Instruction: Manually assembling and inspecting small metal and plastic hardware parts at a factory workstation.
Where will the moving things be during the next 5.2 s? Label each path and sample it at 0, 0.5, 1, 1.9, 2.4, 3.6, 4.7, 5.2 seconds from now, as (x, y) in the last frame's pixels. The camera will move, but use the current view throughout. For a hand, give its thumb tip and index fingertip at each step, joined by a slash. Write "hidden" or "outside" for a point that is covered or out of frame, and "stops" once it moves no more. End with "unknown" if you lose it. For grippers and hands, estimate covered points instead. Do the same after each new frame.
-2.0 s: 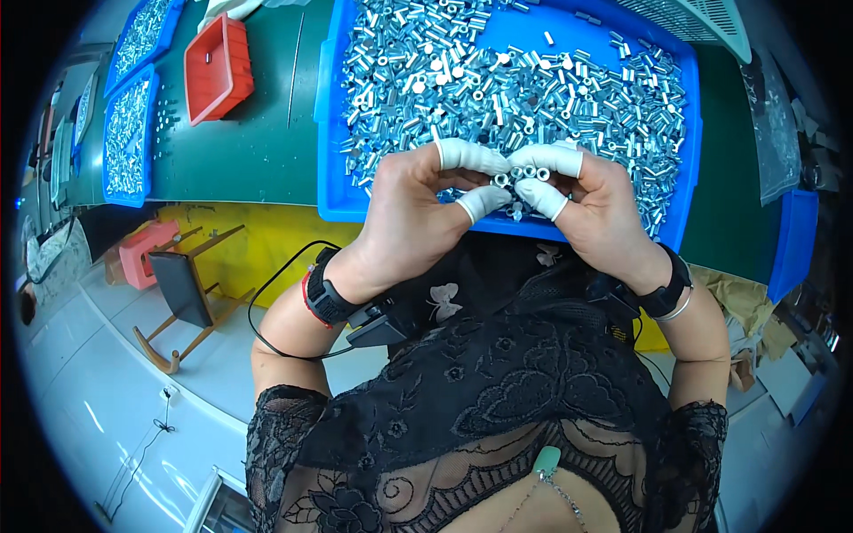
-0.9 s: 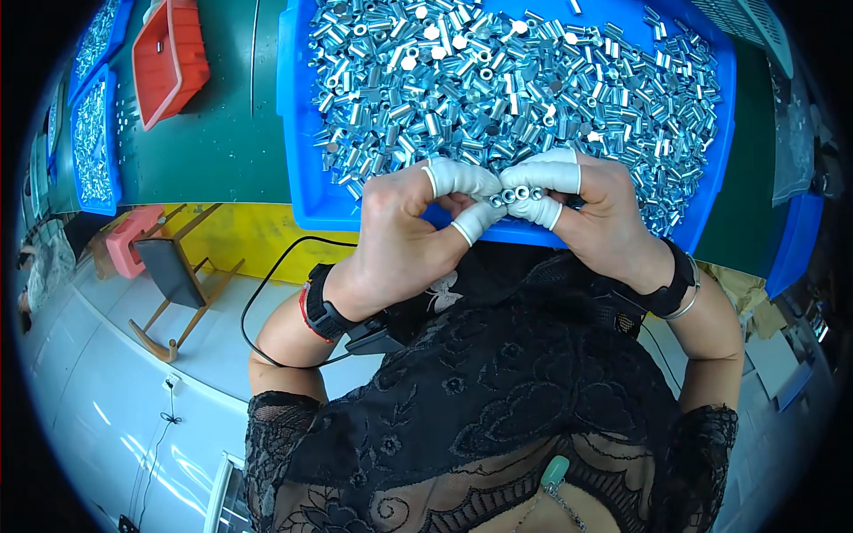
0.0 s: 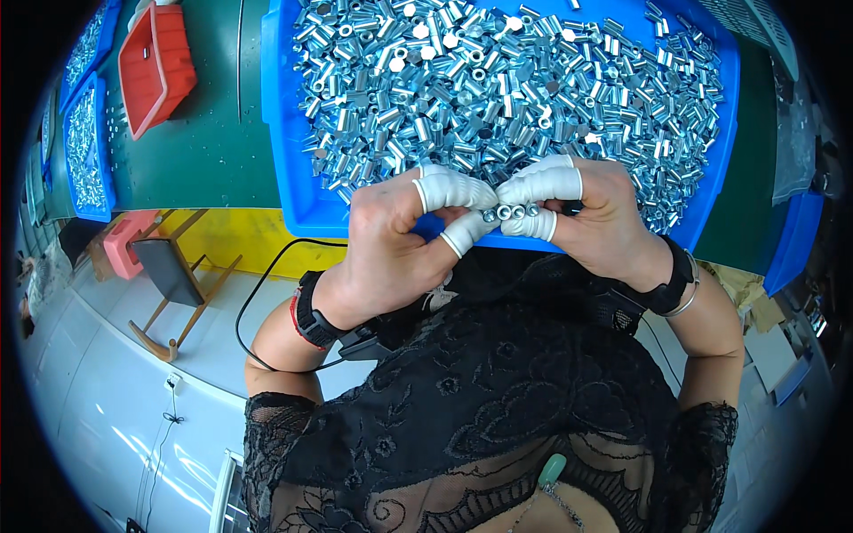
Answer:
bunch of silver metal sleeves: (510, 212) (507, 211) (520, 183) hidden hidden hidden hidden hidden
bunch of silver metal sleeves: hidden hidden hidden hidden hidden (630, 83) (580, 211) (569, 195)
left hand: (480, 218)/(483, 202) (479, 218)/(480, 199) (499, 204)/(505, 173) (471, 178)/(478, 162) (473, 177)/(481, 163) (523, 182)/(547, 141) (551, 219)/(563, 209) (540, 211)/(557, 215)
right hand: (511, 229)/(507, 195) (509, 230)/(507, 198) (523, 201)/(508, 168) unknown

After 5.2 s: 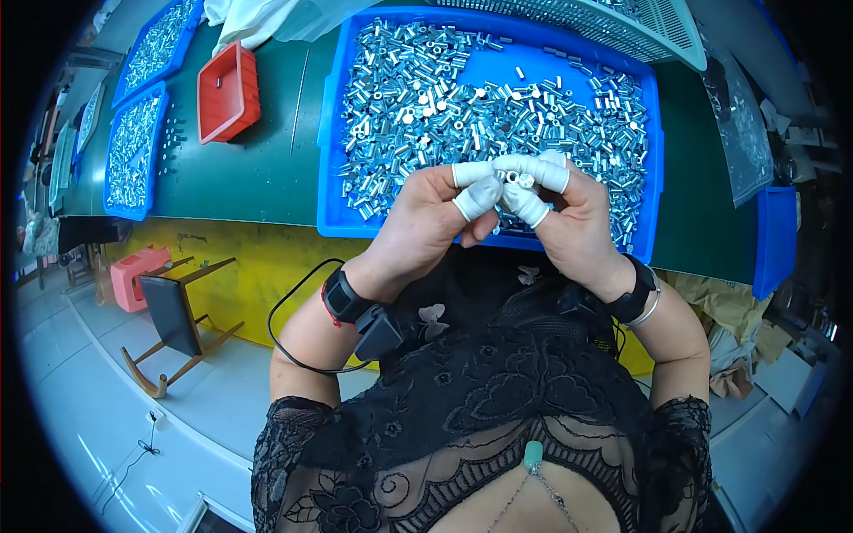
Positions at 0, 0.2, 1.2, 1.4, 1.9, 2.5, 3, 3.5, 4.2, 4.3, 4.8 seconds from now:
bunch of silver metal sleeves: (517, 179) (509, 180) (509, 190) (513, 203) (495, 222) (483, 246) (482, 239) (499, 200) (547, 190) stops
left hand: (496, 183)/(513, 196) (492, 187)/(505, 198) (498, 204)/(495, 188) (500, 211)/(500, 193) (494, 234)/(493, 215) (478, 264)/(475, 234) (474, 255)/(474, 227) (497, 216)/(498, 190) (218, 87)/(216, 85) (216, 87)/(214, 86) (210, 79)/(208, 81)
right hand: (510, 193)/(501, 165) (509, 196)/(493, 163) (534, 201)/(514, 174) (531, 218)/(512, 199) (513, 233)/(507, 210) (498, 253)/(493, 236) (499, 250)/(492, 234) (507, 175)/(486, 185) (544, 161)/(530, 178) (543, 163)/(529, 180) (543, 156)/(530, 171)

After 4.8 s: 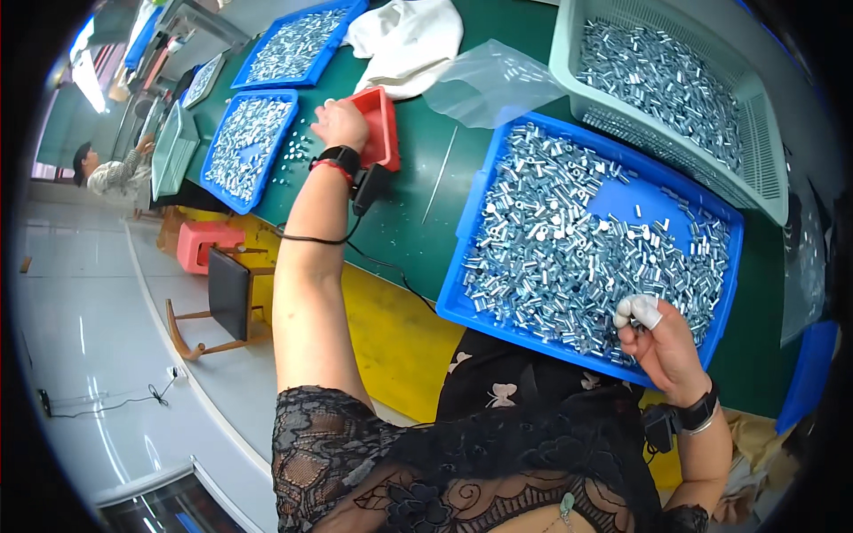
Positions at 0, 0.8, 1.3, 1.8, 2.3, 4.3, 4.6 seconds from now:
bunch of silver metal sleeves: (634, 324) (625, 325) (616, 325) (607, 324) (598, 324) hidden (554, 342)
single silver metal sleeve: hidden (426, 219) (424, 238) (425, 241) (445, 273) (525, 340) (524, 339)
left hand: (350, 111)/(346, 111) (406, 215)/(426, 202) (407, 238)/(426, 227) (409, 241)/(427, 233) (435, 270)/(453, 266) (519, 343)/(523, 327) (518, 342)/(522, 327)

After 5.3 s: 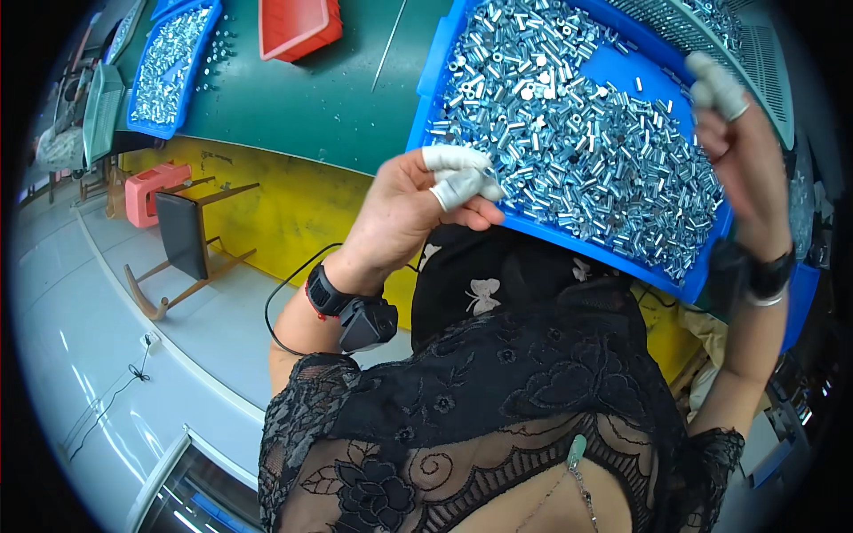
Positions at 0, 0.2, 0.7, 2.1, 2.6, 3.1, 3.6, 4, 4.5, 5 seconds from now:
bunch of silver metal sleeves: (735, 101) (759, 82) hidden hidden hidden hidden hidden hidden hidden hidden
single silver metal sleeve: (489, 173) hidden hidden (323, 21) stops
bunch of silver metal sleeves: hidden hidden hidden hidden hidden (678, 178) (605, 211) (595, 215) (592, 223) (591, 223)
left hand: (469, 171)/(483, 162) (317, 51)/(321, 34) (320, 4)/outside (610, 93)/(612, 90) (598, 90)/(603, 89) (640, 132)/(644, 128) (602, 217)/(605, 205) (577, 227)/(587, 206) (573, 232)/(586, 209) (572, 233)/(583, 208)
right hand: (720, 81)/(689, 57) (757, 56)/(736, 36) (733, 51)/(723, 38) (647, 102)/(652, 99) (659, 95)/(666, 92) (673, 192)/(679, 169) (607, 229)/(612, 203) (597, 234)/(600, 212) stops

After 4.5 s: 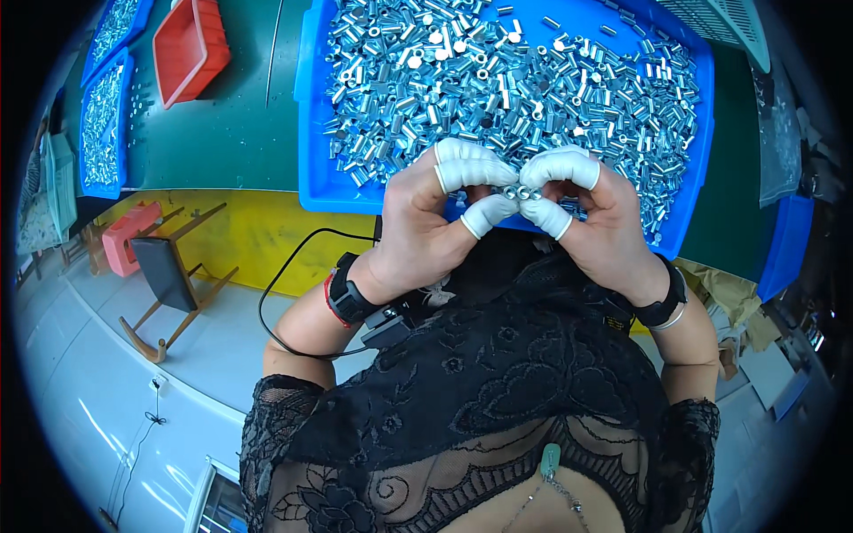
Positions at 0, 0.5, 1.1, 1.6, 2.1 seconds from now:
bunch of silver metal sleeves: (522, 193) (521, 193) (537, 180) hidden hidden
left hand: (501, 207)/(509, 179) (500, 208)/(506, 178) (525, 209)/(533, 174) (462, 145)/(467, 124) (458, 152)/(467, 132)
right hand: (532, 209)/(530, 182) (530, 210)/(528, 182) (544, 164)/(520, 168) unknown

